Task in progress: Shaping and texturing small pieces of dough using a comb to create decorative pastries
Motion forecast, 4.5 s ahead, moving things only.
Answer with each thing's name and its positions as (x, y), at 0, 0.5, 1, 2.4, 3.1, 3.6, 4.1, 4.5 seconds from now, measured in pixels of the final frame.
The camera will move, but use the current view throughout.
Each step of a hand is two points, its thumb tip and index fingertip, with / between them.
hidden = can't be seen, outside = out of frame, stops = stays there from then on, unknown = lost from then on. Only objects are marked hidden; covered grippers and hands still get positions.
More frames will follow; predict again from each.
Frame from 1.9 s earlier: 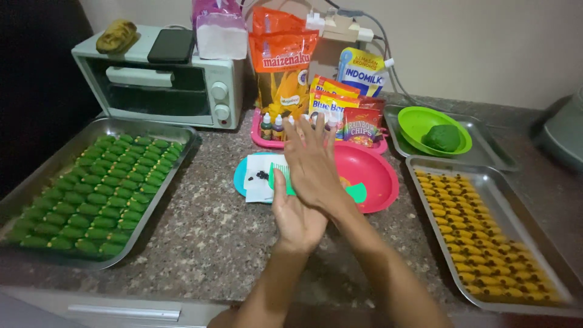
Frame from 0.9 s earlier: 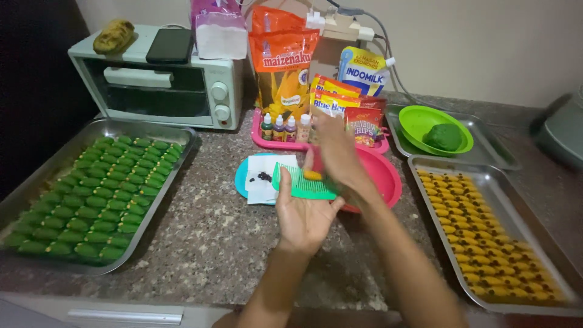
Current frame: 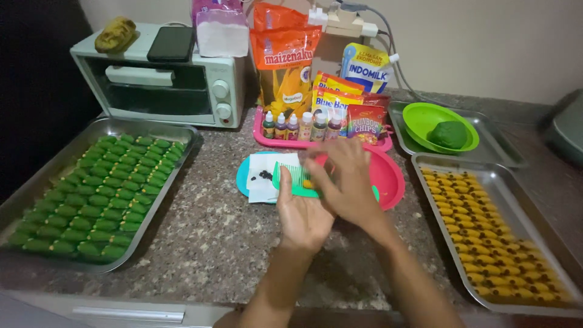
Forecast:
green plastic comb: (312, 190) (319, 189) (318, 190) (206, 174) (216, 173) (261, 179) (265, 180) (208, 174)
small yellow dough piece: (309, 184) (312, 177) (317, 180) (191, 170) (202, 169) (245, 172) (255, 176) (195, 168)
left hand: (278, 164)/(310, 148) (293, 161)/(321, 151) (301, 166)/(320, 155) (168, 167)/(180, 144) (179, 168)/(193, 145) (235, 166)/(248, 147) (241, 167)/(254, 149) (175, 165)/(187, 143)
right hand: (306, 167)/(305, 156) (309, 129)/(302, 135) (321, 186)/(320, 174) (257, 178)/(256, 173) (281, 161)/(280, 159) (244, 182)/(246, 177) (249, 176)/(248, 169) (284, 160)/(275, 163)

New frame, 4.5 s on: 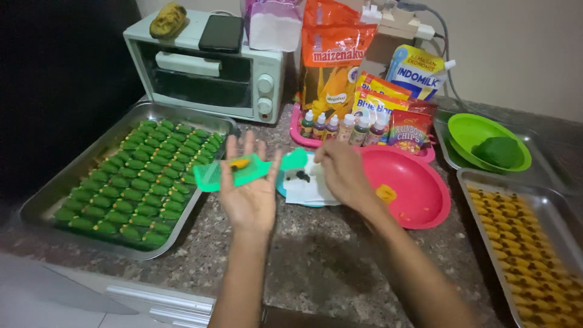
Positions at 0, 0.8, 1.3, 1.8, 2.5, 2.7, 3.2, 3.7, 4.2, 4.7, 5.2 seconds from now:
green plastic comb: (252, 170) (245, 171) (308, 184) (311, 187) (345, 199) (371, 209) (452, 249) (462, 251) (495, 271) (495, 266) (501, 262)
small yellow dough piece: (240, 163) (233, 165) (303, 173) (312, 177) (348, 190) (378, 203) (463, 242) (483, 246) outside outside (579, 271)
left hand: (223, 159)/(233, 137) (211, 162)/(222, 140) (289, 163)/(306, 146) (301, 163)/(319, 148) (334, 170)/(356, 164) (359, 181)/(383, 170) (444, 216)/(466, 206) (455, 222)/(478, 214) (484, 235)/(505, 235) (484, 230)/(504, 230) (489, 229)/(514, 230)
right hand: (328, 163)/(318, 165) (294, 181)/(297, 170) (311, 169)/(315, 165) (309, 177)/(312, 174) (344, 195)/(343, 183) (382, 211)/(382, 190) (462, 254)/(471, 231) (485, 252)/(487, 238) outside outside/(579, 265) outside/(577, 268)

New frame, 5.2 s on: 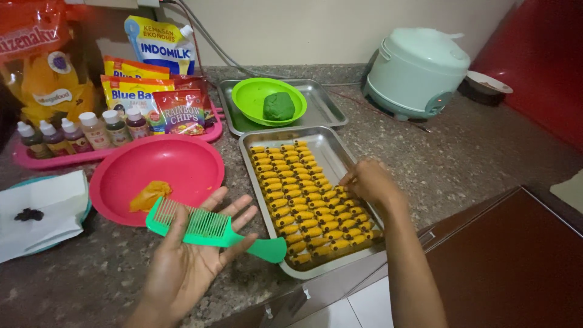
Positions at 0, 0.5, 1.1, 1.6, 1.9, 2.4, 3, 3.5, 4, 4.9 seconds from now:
green plastic comb: (215, 230) (174, 218) outside outside outside outside outside (2, 205) stops
small yellow dough piece: (341, 189) (328, 195) (328, 195) (328, 195) (328, 195) (328, 195) (328, 195) (328, 195) hidden hidden
small yellow dough piece: hidden hidden hidden hidden hidden hidden hidden (170, 191) (27, 211) outside
left hand: (183, 204)/(228, 190) (125, 198)/(177, 176) outside outside outside outside outside outside outside outside
right hand: (348, 188)/(339, 187) (347, 158)/(344, 153) (178, 196)/(175, 188) (165, 201)/(159, 187) (172, 197)/(167, 192) (165, 193)/(163, 192) (171, 200)/(167, 191) (166, 192)/(162, 187) (28, 223)/(30, 194) (187, 191)/(188, 196)

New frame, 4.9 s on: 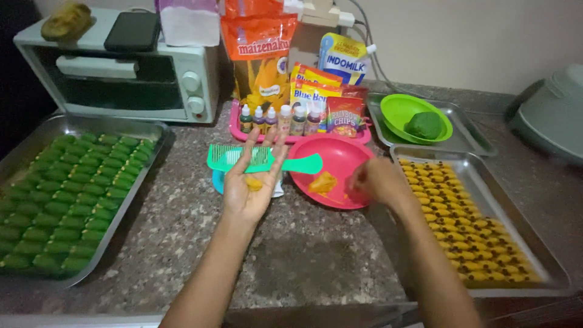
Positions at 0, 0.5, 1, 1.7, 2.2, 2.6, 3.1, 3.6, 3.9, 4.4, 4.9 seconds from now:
green plastic comb: (264, 160) (267, 160) (279, 167) (252, 165) (294, 173) (286, 175) (271, 195) (255, 209) (245, 215) (277, 215) (274, 214)
small yellow dough piece: (253, 183) (256, 183) (257, 186) (260, 190) hidden hidden hidden hidden hidden (270, 206) (266, 210)
left hand: (250, 148)/(256, 130) (247, 146)/(260, 128) (232, 157)/(254, 128) (227, 144)/(261, 129) (222, 152)/(242, 125) (205, 157)/(239, 131) (209, 194)/(234, 157) (216, 196)/(249, 172) (219, 197)/(254, 168) (247, 198)/(274, 175) (245, 197)/(265, 174)
right hand: (355, 183)/(353, 187) (336, 142)/(333, 132) (240, 143)/(236, 107) (253, 124)/(236, 91) (231, 139)/(223, 102) (238, 162)/(226, 124) (218, 195)/(200, 146) (244, 207)/(228, 169) (242, 173)/(229, 141) (249, 134)/(240, 120) (262, 220)/(259, 206)

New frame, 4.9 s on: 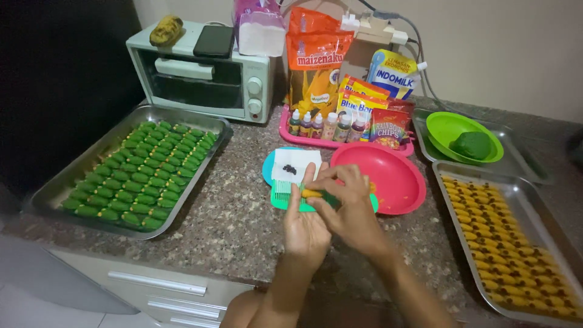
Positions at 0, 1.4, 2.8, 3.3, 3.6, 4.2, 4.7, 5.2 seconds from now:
green plastic comb: (314, 201) (315, 203) (230, 191) (229, 182) (240, 184) (279, 191) (278, 189) (246, 187)
small yellow dough piece: (312, 193) (310, 194) (216, 187) (215, 181) (227, 182) (272, 183) (270, 183) (236, 180)
left hand: (292, 183)/(309, 167) (298, 186)/(320, 169) (198, 184)/(209, 163) (197, 179)/(208, 157) (212, 177)/(223, 158) (261, 179)/(277, 175) (260, 177)/(281, 168) (221, 174)/(237, 158)
right hand: (307, 201)/(306, 189) (315, 198)/(312, 187) (339, 162)/(339, 152) (305, 166)/(296, 170) (306, 158)/(303, 157) (264, 184)/(262, 182) (263, 182)/(264, 178) (302, 157)/(297, 161)

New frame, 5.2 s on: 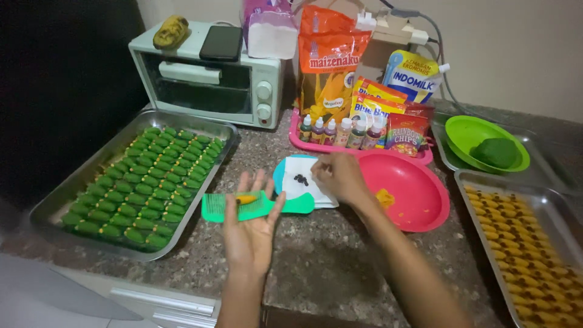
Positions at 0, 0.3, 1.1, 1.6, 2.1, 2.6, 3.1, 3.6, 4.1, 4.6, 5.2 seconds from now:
green plastic comb: (258, 206) (266, 209) (289, 213) (294, 216) (296, 216) (329, 229) (409, 253) (466, 274) (476, 273) (471, 271) (417, 239)
small yellow dough piece: (247, 199) (254, 201) (280, 204) (286, 205) (298, 206) (333, 222) (423, 245) outside (581, 263) (575, 265) (575, 265)
left hand: (230, 193)/(247, 173) (236, 193)/(255, 176) (266, 194)/(285, 180) (273, 194)/(292, 182) (279, 197)/(300, 185) (317, 210)/(340, 196) (399, 229)/(423, 221) (452, 239)/(472, 235) (466, 240)/(482, 239) (458, 240)/(479, 237) (397, 217)/(415, 202)
right hand: (316, 170)/(311, 174) (311, 181)/(310, 188) (289, 191)/(290, 195) (281, 198)/(283, 198) (288, 214)/(286, 201) (332, 233)/(333, 216) (427, 253)/(424, 241) outside outside outside outside

